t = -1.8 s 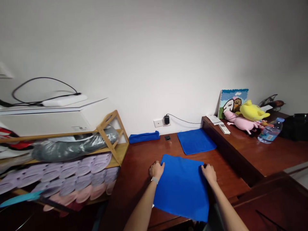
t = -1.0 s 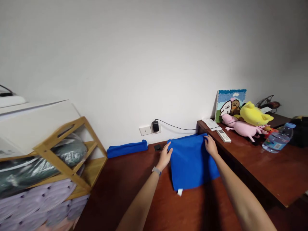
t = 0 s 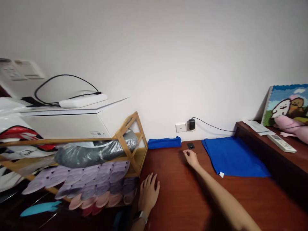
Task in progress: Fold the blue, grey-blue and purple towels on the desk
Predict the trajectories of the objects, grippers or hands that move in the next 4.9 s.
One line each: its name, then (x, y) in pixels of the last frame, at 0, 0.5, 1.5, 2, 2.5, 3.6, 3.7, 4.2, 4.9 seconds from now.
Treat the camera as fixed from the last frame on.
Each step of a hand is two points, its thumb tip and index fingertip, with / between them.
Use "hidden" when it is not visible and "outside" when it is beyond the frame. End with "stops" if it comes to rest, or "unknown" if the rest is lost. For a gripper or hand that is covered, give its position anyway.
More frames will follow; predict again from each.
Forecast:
blue towel: (165, 143) (164, 144) outside outside outside (214, 230) outside outside (204, 230)
left hand: (157, 182)/(156, 175) (157, 184)/(157, 175) (212, 202)/(213, 191) (135, 223)/(134, 205) outside/(115, 205) (156, 210)/(156, 198) (156, 205)/(157, 194) (173, 200)/(175, 186) (155, 192)/(152, 181)
right hand: (185, 152)/(182, 152) (175, 145)/(176, 145) (234, 210)/(228, 206) outside outside (241, 211)/(236, 195) (240, 211)/(235, 195) (208, 199)/(205, 183) (254, 192)/(253, 181)

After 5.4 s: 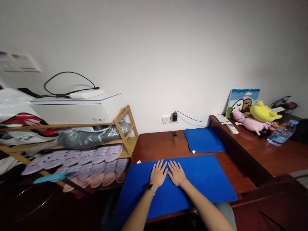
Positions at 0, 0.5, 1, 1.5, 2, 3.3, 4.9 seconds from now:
left hand: (166, 169)/(167, 162) (141, 171)/(139, 163) (160, 171)/(161, 163) (141, 171)/(140, 163) (149, 173)/(150, 165) (157, 167)/(158, 160) (136, 188)/(135, 177)
right hand: (168, 171)/(168, 163) (208, 161)/(210, 155) (179, 167)/(178, 159) (209, 162)/(210, 156) (202, 165)/(203, 158) (178, 164)/(178, 157) (212, 170)/(211, 163)

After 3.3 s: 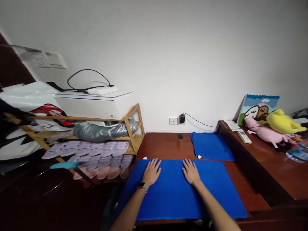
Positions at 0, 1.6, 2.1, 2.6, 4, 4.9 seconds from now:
blue towel: (180, 189) (178, 186) (176, 185) (179, 187) (147, 195) (170, 207)
left hand: (160, 167)/(162, 160) (139, 185)/(139, 175) unknown
right hand: (183, 167)/(182, 160) (218, 178)/(218, 171) (221, 161)/(223, 161) (224, 162)/(222, 164) (137, 166)/(134, 167) (208, 165)/(200, 158)

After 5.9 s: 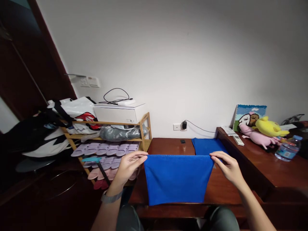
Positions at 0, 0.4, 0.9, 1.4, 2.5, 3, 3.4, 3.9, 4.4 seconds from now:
blue towel: (178, 178) (173, 176) (172, 177) (174, 180) (175, 180) (174, 180) (175, 180) (175, 176) (177, 178)
left hand: (147, 156)/(146, 154) (156, 143)/(157, 144) (165, 186)/(166, 177) (167, 188)/(168, 179) (173, 164)/(175, 157) (168, 160)/(169, 154) (167, 164)/(168, 159) (165, 179)/(166, 171) (171, 184)/(172, 176)
right hand: (213, 158)/(209, 157) (192, 144)/(191, 145) (179, 181)/(179, 173) (182, 184)/(184, 175) (172, 161)/(174, 156) (180, 159)/(181, 155) (188, 164)/(189, 159) (184, 178)/(186, 171) (181, 183)/(182, 175)

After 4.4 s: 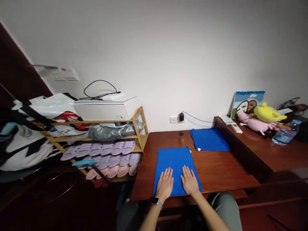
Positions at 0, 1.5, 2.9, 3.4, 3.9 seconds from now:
left hand: (171, 177)/(172, 168) (162, 174)/(163, 165) (161, 153)/(160, 147) (170, 175)/(169, 166) (155, 178)/(155, 170)
right hand: (182, 175)/(182, 167) (188, 169)/(190, 162) (183, 149)/(185, 145) (183, 175)/(185, 167) (189, 175)/(189, 166)

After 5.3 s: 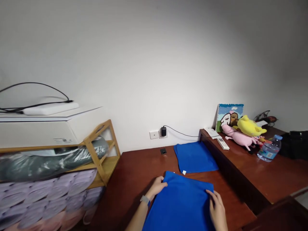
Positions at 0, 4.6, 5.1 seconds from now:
left hand: (167, 184)/(165, 184) outside/(131, 227) outside/(131, 225)

